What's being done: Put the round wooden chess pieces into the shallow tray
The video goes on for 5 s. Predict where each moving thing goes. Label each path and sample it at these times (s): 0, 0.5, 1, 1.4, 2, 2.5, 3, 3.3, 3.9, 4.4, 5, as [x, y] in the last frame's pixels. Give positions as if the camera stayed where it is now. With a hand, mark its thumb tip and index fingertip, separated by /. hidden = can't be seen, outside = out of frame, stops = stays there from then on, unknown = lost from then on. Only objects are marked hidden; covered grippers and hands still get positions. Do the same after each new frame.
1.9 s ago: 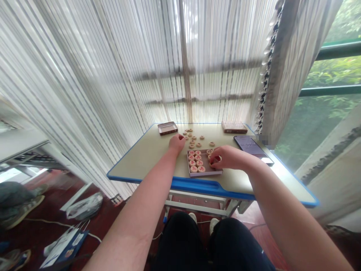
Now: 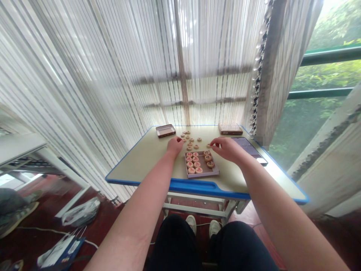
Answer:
round wooden chess piece: hidden hidden [186, 142] [186, 140] [196, 140] [198, 142] [208, 143] [208, 158] [208, 162] stops
left hand: [183, 141]/[182, 141] [188, 143]/[190, 140] [188, 144]/[188, 144] [188, 143]/[187, 139] [197, 143]/[195, 138] [198, 146]/[196, 141] [183, 133]/[180, 134] [180, 137]/[178, 140] stops
right hand: [213, 147]/[211, 147] [216, 145]/[208, 145] [215, 146]/[208, 145] [213, 144]/[208, 142] [203, 146]/[200, 140] [202, 146]/[199, 143] [211, 144]/[209, 141] [211, 161]/[210, 158] [211, 166]/[209, 162] [211, 165]/[209, 162] [208, 165]/[203, 157]

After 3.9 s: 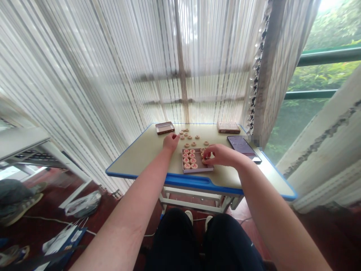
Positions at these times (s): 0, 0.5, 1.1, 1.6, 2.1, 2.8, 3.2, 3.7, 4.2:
left hand: [180, 135]/[178, 138] [179, 134]/[177, 138] [178, 134]/[177, 138] [177, 136]/[178, 134] [179, 140]/[184, 139] stops
right hand: [206, 162]/[205, 159] [206, 161]/[204, 159] [203, 161]/[199, 154] [203, 149]/[202, 145] [211, 143]/[208, 140] [210, 145]/[206, 145] stops

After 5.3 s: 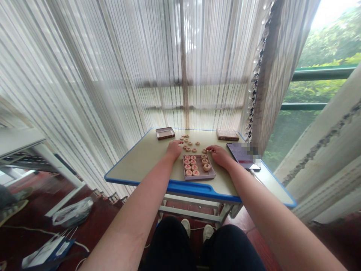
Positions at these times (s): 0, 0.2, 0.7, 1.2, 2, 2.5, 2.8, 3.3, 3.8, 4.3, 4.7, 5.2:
round wooden chess piece: [205, 151] [205, 151] [205, 151] [205, 151] [205, 151] [205, 151] [205, 151] [205, 151] [207, 151] [213, 148] [211, 169] [205, 170]
left hand: [178, 147]/[183, 143] [177, 147]/[181, 142] [178, 148]/[182, 143] [179, 147]/[183, 143] [186, 139]/[188, 136] [189, 142]/[192, 141] [190, 144]/[195, 143] [194, 144]/[195, 143] [190, 140]/[189, 140] [177, 149]/[176, 147] [179, 146]/[175, 151] [178, 146]/[174, 152]
right hand: [213, 152]/[206, 150] [213, 152]/[206, 150] [213, 152]/[206, 148] [213, 153]/[205, 150] [211, 151]/[205, 149] [211, 151]/[205, 149] [213, 151]/[206, 147] [206, 151]/[206, 150] [207, 151]/[206, 148] [211, 150]/[209, 146] [212, 173]/[212, 167] [205, 176]/[204, 170]

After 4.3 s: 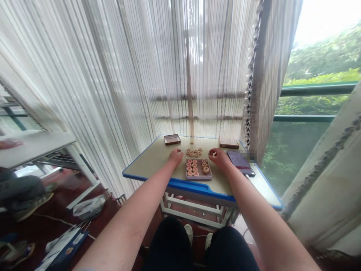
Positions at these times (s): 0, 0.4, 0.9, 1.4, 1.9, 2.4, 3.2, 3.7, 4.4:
round wooden chess piece: [212, 154] [208, 170] [203, 172] [203, 174] [203, 175] [207, 176] hidden hidden hidden
right hand: [210, 155]/[209, 152] [208, 173]/[208, 168] [202, 176]/[202, 171] [203, 178]/[202, 176] [202, 180]/[199, 178] [207, 179]/[204, 175] [206, 178]/[203, 170] [203, 178]/[203, 170] [205, 160]/[203, 159]

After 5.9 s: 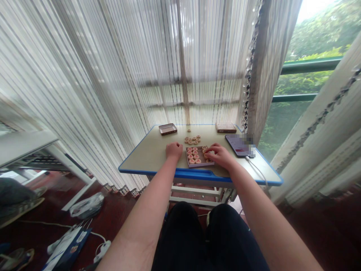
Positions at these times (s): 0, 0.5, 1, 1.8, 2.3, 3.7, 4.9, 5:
round wooden chess piece: [199, 137] [199, 137] [199, 137] [199, 137] [205, 138] [209, 140] [209, 159] [209, 160]
left hand: [180, 145]/[179, 147] [180, 145]/[179, 146] [181, 145]/[179, 144] [183, 135]/[180, 138] [187, 136]/[185, 137] [186, 134]/[185, 128] [185, 136]/[184, 131] [185, 137]/[184, 132]
right hand: [208, 153]/[206, 152] [209, 150]/[207, 149] [206, 143]/[204, 141] [207, 138]/[204, 136] [205, 139]/[204, 139] [209, 142]/[208, 141] [212, 161]/[209, 159] [212, 161]/[209, 160]

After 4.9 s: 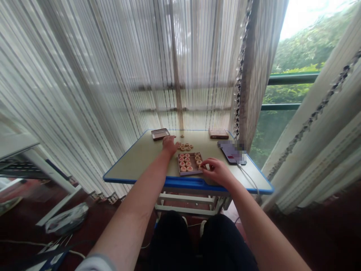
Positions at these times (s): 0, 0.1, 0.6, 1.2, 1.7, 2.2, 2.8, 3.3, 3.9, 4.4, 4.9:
round wooden chess piece: hidden hidden hidden hidden [182, 146] [183, 146] [180, 138] [187, 139] [189, 139] [211, 138] hidden
left hand: [178, 143]/[176, 137] [178, 143]/[176, 138] [178, 143]/[177, 140] [175, 143]/[178, 141] [179, 142]/[180, 140] [185, 145]/[185, 145] [182, 136]/[180, 137] [188, 139]/[186, 140] [189, 139]/[189, 141] [184, 141]/[183, 141] [183, 142]/[181, 143]
right hand: [204, 170]/[201, 168] [204, 170]/[200, 168] [204, 168]/[201, 164] [199, 152]/[195, 148] [194, 143]/[191, 143] [194, 141]/[193, 142] [194, 141]/[192, 139] [191, 142]/[188, 139] [190, 141]/[188, 138] [199, 143]/[195, 141] [208, 141]/[210, 141]

